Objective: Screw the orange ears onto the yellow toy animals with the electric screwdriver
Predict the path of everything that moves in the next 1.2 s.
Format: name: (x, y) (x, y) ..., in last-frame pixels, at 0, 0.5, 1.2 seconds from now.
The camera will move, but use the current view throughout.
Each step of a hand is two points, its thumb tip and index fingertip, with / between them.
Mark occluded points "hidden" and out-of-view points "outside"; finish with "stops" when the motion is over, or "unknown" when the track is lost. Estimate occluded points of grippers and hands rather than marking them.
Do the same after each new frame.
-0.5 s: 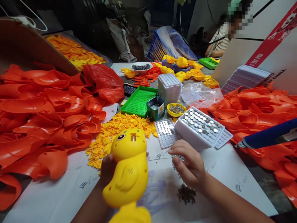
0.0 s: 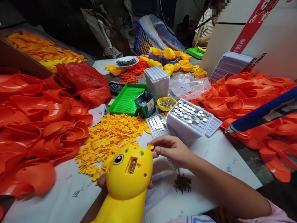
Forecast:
yellow duck toy with loop handle: (124, 198) (137, 191) (142, 190)
small yellow battery cover: (150, 147) (160, 147) (153, 151)
silver button batteries: (133, 165) (148, 154) hidden
left hand: (106, 188)/(150, 167) (126, 165)/(146, 162) (131, 167)/(148, 162)
right hand: (152, 152)/(147, 147) (160, 155)/(160, 147) (159, 160)/(151, 157)

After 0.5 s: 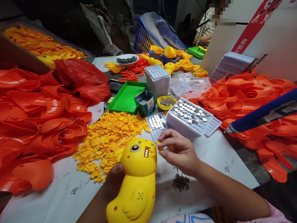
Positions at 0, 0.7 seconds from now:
small yellow battery cover: (160, 146) (152, 149)
right hand: (159, 153)/(159, 145) (158, 158)/(150, 155)

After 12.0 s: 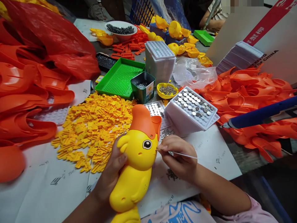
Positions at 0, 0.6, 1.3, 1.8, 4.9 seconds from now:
yellow duck toy with loop handle: (132, 183) (128, 181) (140, 189) (124, 174) outside
orange lower beak piece: (157, 126) (157, 125) (159, 124) (143, 111) hidden
orange upper beak piece: (142, 121) (140, 120) (143, 125) (123, 111) hidden
translucent plastic pull strip: (179, 154) (181, 159) (142, 189) (132, 168) outside
left hand: (129, 153)/(131, 136) (122, 149)/(137, 145) (132, 172)/(130, 149) (116, 150)/(124, 132) outside
right hand: (163, 151)/(161, 152) (160, 148)/(161, 140) (159, 169)/(152, 126) (158, 178)/(164, 139) (153, 170)/(144, 169)

